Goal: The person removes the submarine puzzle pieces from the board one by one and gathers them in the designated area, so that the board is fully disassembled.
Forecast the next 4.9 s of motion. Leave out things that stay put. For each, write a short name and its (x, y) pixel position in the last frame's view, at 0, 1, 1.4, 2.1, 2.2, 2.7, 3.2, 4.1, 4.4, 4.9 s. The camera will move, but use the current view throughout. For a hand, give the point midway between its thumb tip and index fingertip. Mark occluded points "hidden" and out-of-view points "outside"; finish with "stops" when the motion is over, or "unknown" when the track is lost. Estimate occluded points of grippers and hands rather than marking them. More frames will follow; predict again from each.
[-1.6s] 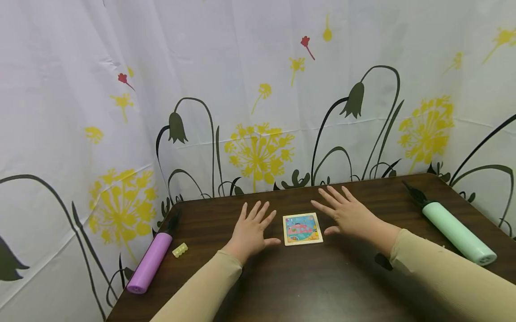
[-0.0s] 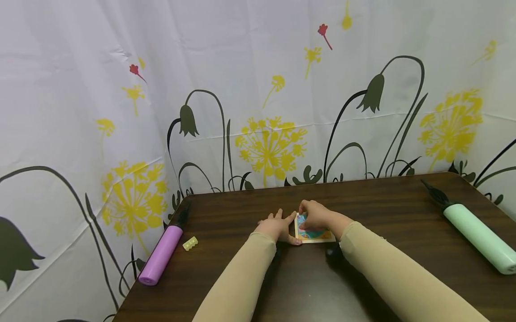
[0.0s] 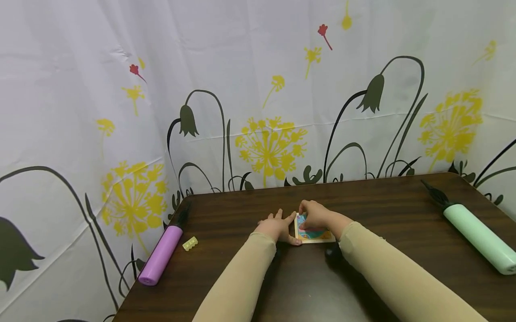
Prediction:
light blue corner puzzle piece with pink mark: (301, 219) (301, 218) (301, 219) (301, 217) (302, 219) (302, 220) (312, 214) (345, 212) stops
right hand: (290, 220) (289, 221) (290, 221) (290, 217) (291, 218) (292, 219) (304, 208) (328, 203) (310, 208) (294, 219)

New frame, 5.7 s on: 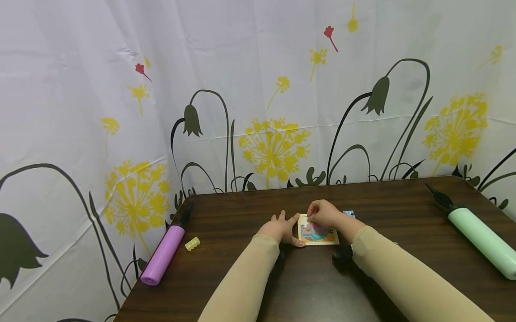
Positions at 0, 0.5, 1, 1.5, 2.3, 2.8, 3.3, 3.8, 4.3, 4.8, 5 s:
blue edge puzzle piece with two side tabs: (313, 220) (314, 219) (316, 219) (333, 211) (374, 212) stops
right hand: (298, 217) (299, 215) (301, 216) (320, 206) (359, 207) (348, 204) (316, 215) (310, 222) stops

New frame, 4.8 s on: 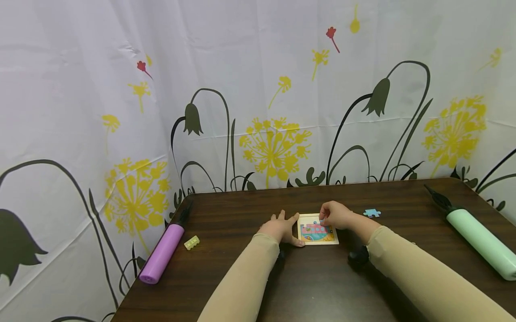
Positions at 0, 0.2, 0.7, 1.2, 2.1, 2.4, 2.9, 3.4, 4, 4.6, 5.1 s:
light blue corner puzzle piece: (323, 220) (323, 219) (345, 201) (399, 206) (397, 212) stops
pink and blue edge puzzle piece: (306, 229) (306, 229) (306, 229) (306, 229) (306, 229) (306, 229) (306, 229) (306, 229) (306, 228) (307, 224) (325, 211)
right hand: (310, 221) (310, 219) (334, 201) (384, 205) (374, 207) (351, 200) (313, 214) (300, 226) (298, 227) (300, 222) (317, 208)

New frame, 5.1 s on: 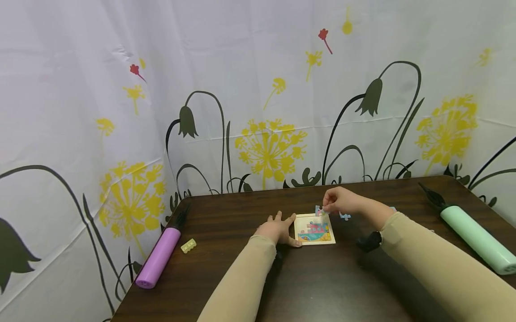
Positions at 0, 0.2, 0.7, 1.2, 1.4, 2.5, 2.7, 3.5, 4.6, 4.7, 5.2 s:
pink and blue edge puzzle piece: (321, 211) (337, 214) (351, 227) stops
pink center puzzle piece: (314, 228) (314, 228) (314, 228) (314, 228) (314, 228) (314, 228) (314, 228) (312, 225) (315, 222) (317, 222) (339, 213)
right hand: (314, 208) (328, 210) (342, 222) (340, 223) (338, 221) (303, 222) (301, 225) (301, 225) (304, 220) (305, 218) (328, 207)

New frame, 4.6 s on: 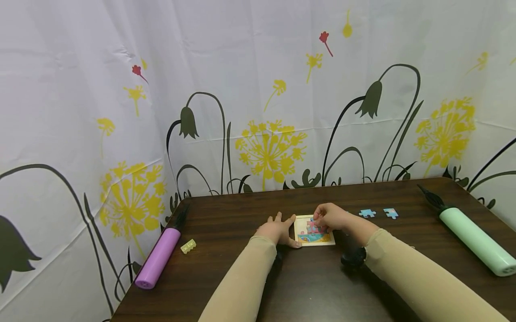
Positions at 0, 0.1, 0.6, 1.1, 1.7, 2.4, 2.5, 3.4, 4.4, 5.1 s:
pink center puzzle piece: (315, 224) (317, 223) (339, 214) (371, 223) (377, 229) stops
right hand: (304, 221) (305, 219) (328, 208) (359, 217) (366, 224) (344, 214) (337, 216) (307, 228) (308, 228) (311, 224)

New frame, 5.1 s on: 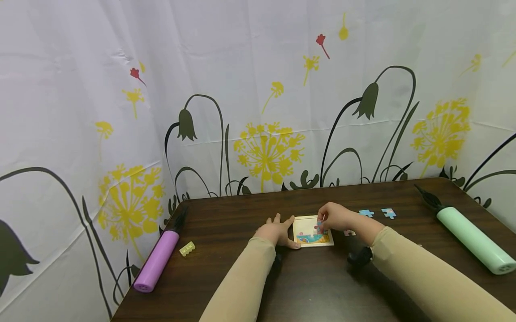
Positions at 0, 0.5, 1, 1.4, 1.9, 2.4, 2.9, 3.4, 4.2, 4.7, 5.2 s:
blue, pink and yellow edge puzzle piece: (321, 225) (353, 211) (396, 222) (399, 228) stops
right hand: (310, 225) (342, 210) (383, 217) (385, 224) (383, 221) (357, 212) (316, 224) (296, 238) (295, 237) (296, 236) (293, 233)

